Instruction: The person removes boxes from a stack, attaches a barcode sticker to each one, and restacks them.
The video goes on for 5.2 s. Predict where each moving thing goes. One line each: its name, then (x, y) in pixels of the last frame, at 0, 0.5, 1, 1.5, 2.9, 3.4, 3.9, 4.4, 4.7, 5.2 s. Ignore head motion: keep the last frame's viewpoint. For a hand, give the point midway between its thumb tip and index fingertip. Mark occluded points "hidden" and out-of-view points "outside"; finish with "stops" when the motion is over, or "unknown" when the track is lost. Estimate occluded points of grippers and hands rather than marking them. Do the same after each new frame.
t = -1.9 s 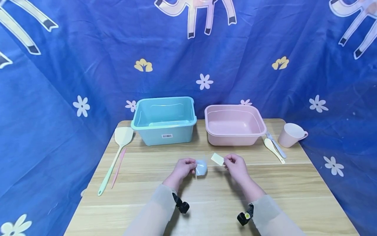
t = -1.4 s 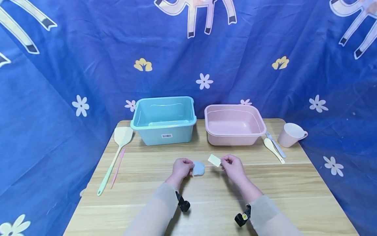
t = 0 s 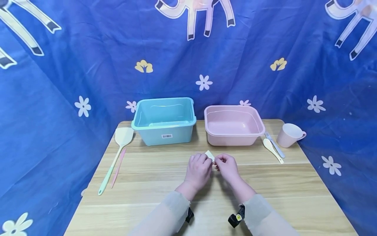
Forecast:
white barcode sticker: (210, 156) (209, 154) (215, 155) (223, 155) (235, 142) stops
left hand: (201, 163) (198, 155) (200, 156) (210, 155) (224, 144) stops
right hand: (205, 161) (207, 155) (209, 158) (218, 158) (228, 144) stops

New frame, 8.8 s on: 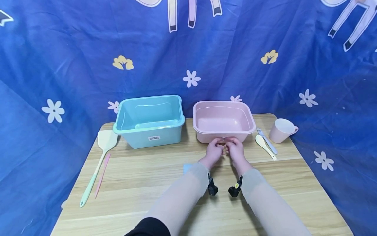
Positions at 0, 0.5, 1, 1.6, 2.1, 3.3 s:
left hand: (213, 144) (213, 143) (209, 145) (183, 128) (187, 129) unknown
right hand: (216, 142) (216, 142) (219, 144) (250, 127) (247, 127) unknown

